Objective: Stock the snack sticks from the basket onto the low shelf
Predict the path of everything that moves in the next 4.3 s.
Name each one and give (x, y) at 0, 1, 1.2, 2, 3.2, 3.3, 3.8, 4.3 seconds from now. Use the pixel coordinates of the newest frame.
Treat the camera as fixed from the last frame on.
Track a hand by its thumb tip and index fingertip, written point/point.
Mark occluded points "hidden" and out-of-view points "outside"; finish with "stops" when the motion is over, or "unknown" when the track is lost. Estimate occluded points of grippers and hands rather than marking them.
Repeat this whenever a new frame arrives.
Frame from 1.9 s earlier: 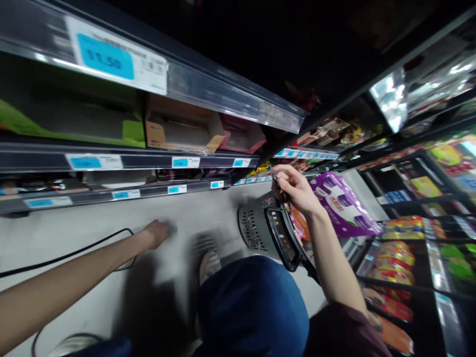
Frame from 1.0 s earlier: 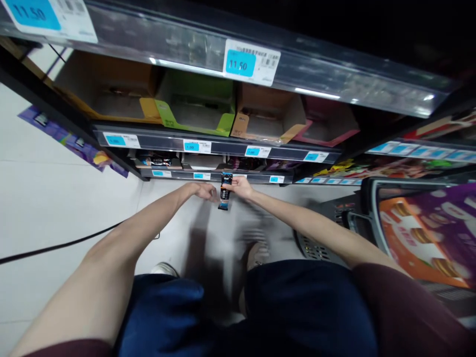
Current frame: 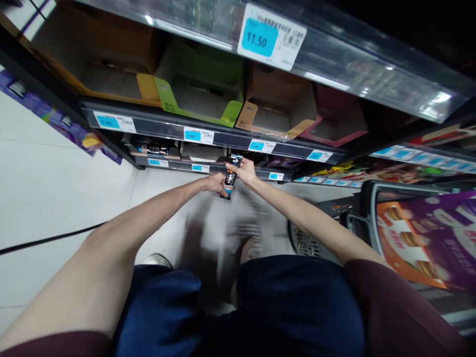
right hand: (224, 165)/(230, 162) (233, 151)/(233, 161) (234, 149)/(233, 162) (230, 153)/(231, 161) (227, 165)/(227, 160) stops

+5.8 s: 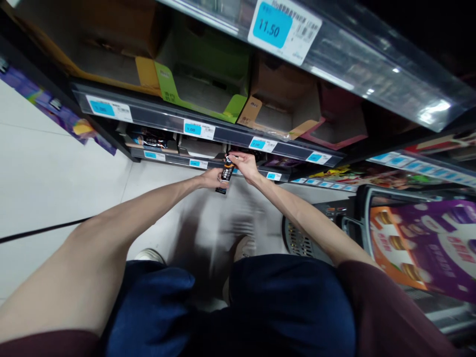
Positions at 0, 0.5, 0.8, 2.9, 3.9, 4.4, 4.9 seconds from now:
black snack stick pack with blue end: (226, 174) (228, 166) (232, 160) hidden hidden hidden hidden
right hand: (227, 155)/(228, 153) (233, 154)/(237, 152) (234, 150)/(238, 149) (225, 164)/(224, 161) (223, 165)/(223, 162) (220, 166)/(220, 163) (219, 176)/(219, 172)

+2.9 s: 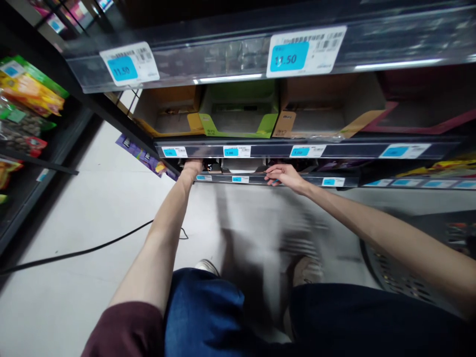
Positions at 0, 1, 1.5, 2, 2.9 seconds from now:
left hand: (203, 164)/(204, 154) (207, 157)/(210, 152) (208, 156)/(207, 156) unknown
right hand: (267, 176)/(266, 173) (265, 176)/(265, 173) (262, 178)/(262, 175) (262, 188)/(262, 185) (272, 204)/(269, 202)

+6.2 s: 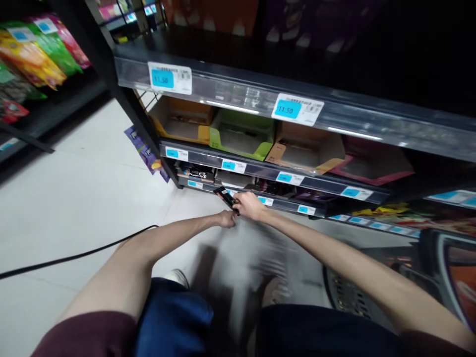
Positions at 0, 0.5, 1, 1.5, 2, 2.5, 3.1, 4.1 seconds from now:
black snack stick pack with pink end: (228, 199) (246, 210) (242, 207) (245, 205) stops
left hand: (234, 227)/(237, 222) (248, 220)/(245, 210) (248, 216)/(247, 210) (245, 205)/(241, 205) (245, 210)/(240, 206) (247, 206)/(243, 202) (245, 205)/(241, 201) (245, 202)/(242, 200)
right hand: (236, 207)/(237, 207) (242, 215)/(246, 214) (241, 209)/(248, 207) (248, 208)/(250, 204) (248, 210)/(250, 205) (246, 209)/(252, 205) (244, 204)/(251, 207) (246, 204)/(254, 207)

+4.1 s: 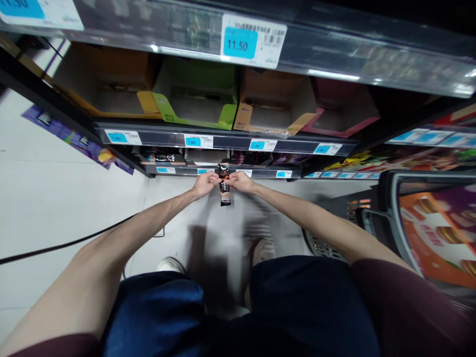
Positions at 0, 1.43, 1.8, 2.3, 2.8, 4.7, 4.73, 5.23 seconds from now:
black snack stick pack with pink end: (224, 184) (222, 189) (223, 190) (223, 192) (222, 193) (214, 189) (215, 188) (220, 191)
right hand: (222, 183)/(231, 184) (222, 190)/(227, 189) (222, 189)/(225, 187) (224, 187)/(226, 187) (226, 190)/(224, 188) (224, 212)/(222, 213) (232, 216)/(230, 218) (230, 187)/(227, 188)

